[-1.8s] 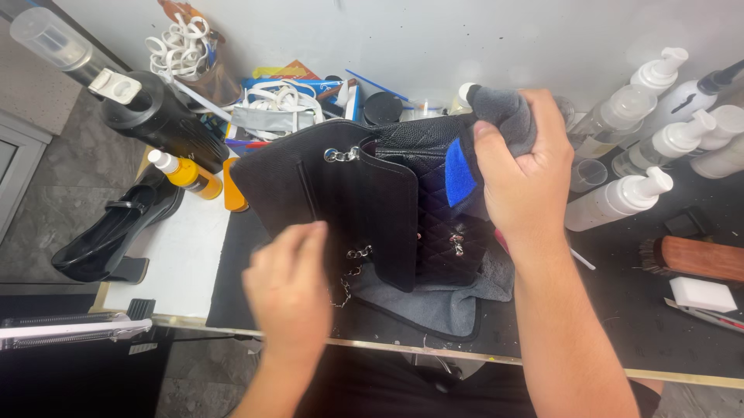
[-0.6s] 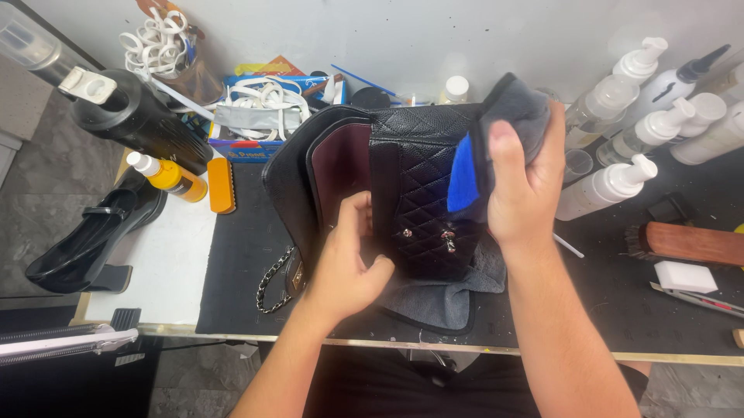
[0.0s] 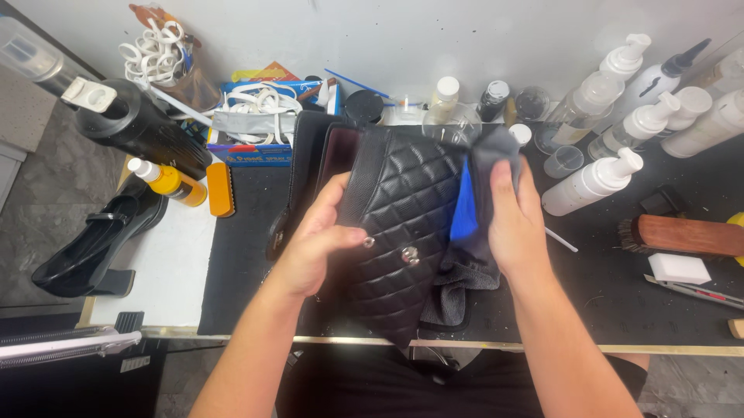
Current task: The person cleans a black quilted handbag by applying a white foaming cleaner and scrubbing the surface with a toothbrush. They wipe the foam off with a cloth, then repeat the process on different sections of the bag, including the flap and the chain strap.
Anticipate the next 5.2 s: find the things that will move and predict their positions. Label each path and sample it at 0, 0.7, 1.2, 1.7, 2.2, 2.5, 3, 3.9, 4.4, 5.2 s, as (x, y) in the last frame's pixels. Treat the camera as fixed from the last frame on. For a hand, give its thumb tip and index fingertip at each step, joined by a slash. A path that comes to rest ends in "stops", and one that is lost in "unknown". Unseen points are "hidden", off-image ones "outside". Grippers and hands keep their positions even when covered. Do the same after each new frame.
black quilted handbag: (378, 232) (383, 255) (380, 245) (385, 249) (382, 240) (381, 238) (378, 237) (379, 234) (380, 231) (375, 237)
grey and blue cloth: (484, 186) (590, 287) (546, 276) stops
white foam pump bottle: (588, 183) (588, 183) (584, 182) (522, 170) (439, 178) (424, 190) (412, 238) (377, 293) (378, 264) (393, 200)
left hand: (360, 238)/(372, 177) (372, 228)/(382, 202) (332, 237)/(387, 198) (342, 190)/(398, 194) (339, 196)/(397, 179) (335, 197)/(396, 178) (335, 194)/(393, 176) (331, 193)/(393, 175) (309, 183)/(390, 174) (308, 184)/(391, 175)
right hand: (499, 168)/(488, 151) (587, 310)/(601, 258) (563, 199)/(615, 164) (515, 205)/(545, 127) (453, 214)/(408, 163) (448, 233)/(397, 177) (436, 274)/(381, 231) (402, 331)/(341, 283) (400, 298)/(348, 241) (409, 236)/(370, 175)

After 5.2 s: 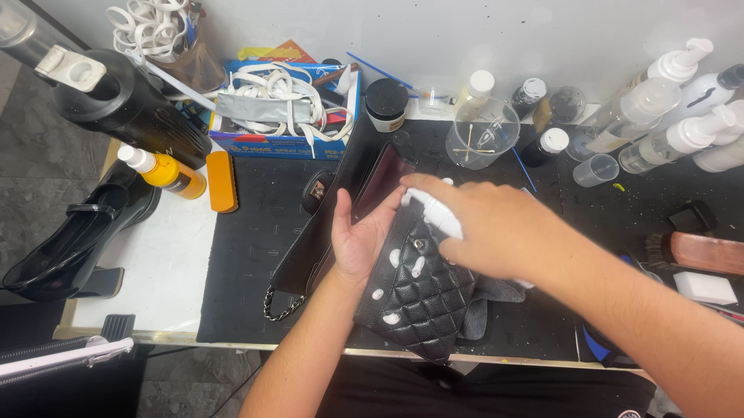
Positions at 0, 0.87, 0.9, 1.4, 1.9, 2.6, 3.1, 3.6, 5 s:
white foam pump bottle: (442, 215) (457, 181) (462, 176) (610, 191) (628, 189) stops
pink and white toothbrush: (524, 241) (524, 241) (524, 241) (524, 241) (524, 241) (558, 210) (530, 233) (487, 229) (526, 210)
left hand: (336, 186)/(424, 178) (353, 198)/(425, 179) (354, 198)/(425, 179) (374, 202)/(430, 182) (399, 195)/(433, 199) (373, 195)/(430, 184) (374, 200)/(432, 186) (374, 203)/(428, 186) (380, 204)/(433, 183)
right hand: (451, 251)/(408, 180) (461, 215)/(436, 130) (463, 213)/(441, 121) (584, 208)/(672, 131) (614, 207)/(674, 164) (558, 239)/(568, 231) (544, 265)/(548, 245) (508, 243)/(503, 227) (522, 231)/(519, 218)

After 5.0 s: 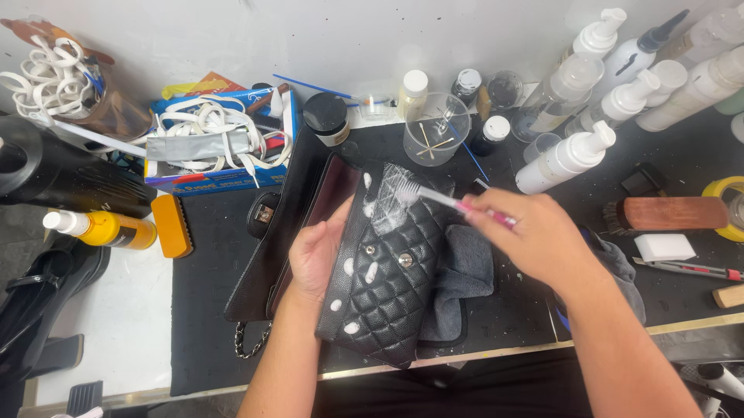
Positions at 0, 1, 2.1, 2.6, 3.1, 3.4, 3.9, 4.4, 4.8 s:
pink and white toothbrush: (459, 206) (423, 275) (415, 315) (406, 334) (407, 316) (415, 334) (387, 316) (378, 319) (385, 303)
left hand: (319, 225)/(375, 191) (325, 224)/(374, 193) (322, 225)/(372, 193) (318, 218)/(372, 191) (301, 211)/(372, 190) (292, 206)/(367, 187) (269, 203)/(369, 184) stops
right hand: (464, 225)/(461, 212) (444, 312)/(433, 283) (432, 346)/(424, 322) (428, 352)/(413, 326) (420, 330)/(415, 315) (431, 342)/(424, 323) (404, 334)/(392, 309) (400, 342)/(390, 319) (404, 332)/(392, 309)

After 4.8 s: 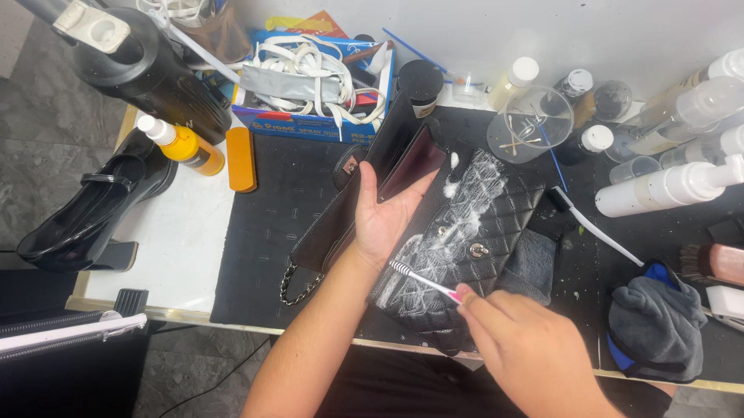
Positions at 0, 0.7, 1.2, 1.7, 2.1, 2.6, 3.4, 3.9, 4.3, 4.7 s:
pink and white toothbrush: (444, 290) (457, 271) (464, 258) (470, 245) (485, 225) (472, 232) (510, 180) (528, 187) (541, 229) (535, 227)
left hand: (355, 160)/(456, 165) (349, 162)/(433, 150) (347, 165)/(434, 153) (347, 167)/(459, 175) (347, 168)/(458, 175) (348, 167)/(453, 174) (351, 168)/(458, 176) (354, 167)/(460, 175) (361, 167)/(464, 176) (365, 167)/(469, 175)
right hand: (463, 324)/(456, 298) (474, 301)/(474, 283) (483, 292)/(479, 270) (494, 256)/(488, 239) (514, 237)/(502, 224) (506, 232)/(498, 225) (523, 199)/(518, 188) (544, 201)/(540, 191) (560, 242)/(556, 224) (545, 250)/(539, 232)

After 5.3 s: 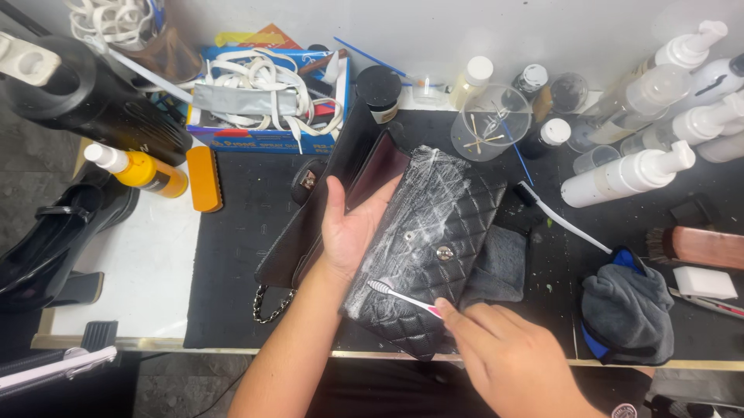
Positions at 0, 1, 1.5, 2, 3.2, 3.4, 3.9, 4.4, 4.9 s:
grey and blue cloth: (625, 308) (625, 308) (625, 308) (625, 308) (625, 308) (625, 308) (625, 308) (644, 307) (536, 213)
pink and white toothbrush: (425, 307) (416, 333) (413, 334) (428, 343) (441, 230) (410, 273) (592, 248) (514, 260) (514, 260)
left hand: (323, 172)/(427, 170) (318, 170)/(422, 167) (322, 170)/(424, 168) (319, 171)/(426, 168) (310, 173)/(424, 171) (309, 171)/(426, 168) (328, 168)/(424, 169) (337, 173)/(425, 169) (341, 182)/(424, 174)
right hand: (463, 325)/(447, 293) (463, 355)/(450, 329) (465, 334)/(459, 319) (470, 348)/(468, 328) (468, 239)/(463, 225) (439, 277)/(450, 271) (580, 277)/(586, 256) (625, 321)/(670, 287) (527, 233)/(551, 193)

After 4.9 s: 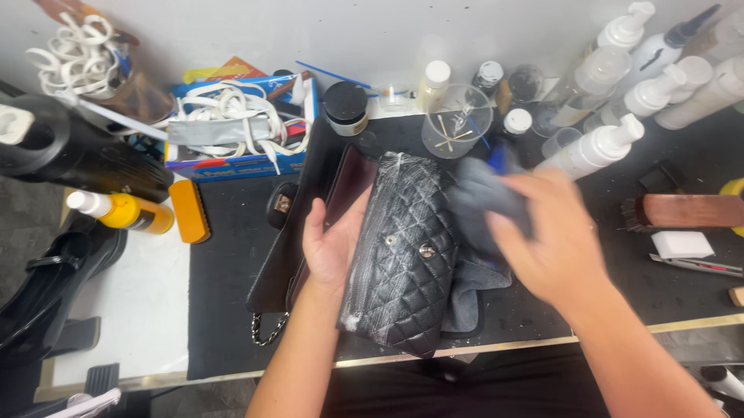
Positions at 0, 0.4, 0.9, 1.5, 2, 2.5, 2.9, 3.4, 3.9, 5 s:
grey and blue cloth: (488, 200) (386, 177) (366, 190) (356, 234) (370, 203) (347, 296) (351, 306) (361, 191) (338, 285) (362, 176)
left hand: (314, 198)/(393, 178) (316, 197)/(389, 183) (293, 199)/(379, 191) (289, 196)/(381, 176) (293, 195)/(379, 177) (286, 197)/(377, 169) (290, 194)/(379, 168) (347, 194)/(385, 194) (323, 185)/(383, 176) (316, 184)/(388, 190)
right hand: (494, 220)/(508, 179) (394, 194)/(394, 142) (376, 245)/(358, 201) (400, 289)/(370, 267) (388, 255)/(369, 209) (386, 363)/(351, 316) (390, 340)/(360, 312) (403, 206)/(380, 192) (361, 302)/(346, 301) (393, 196)/(387, 174)

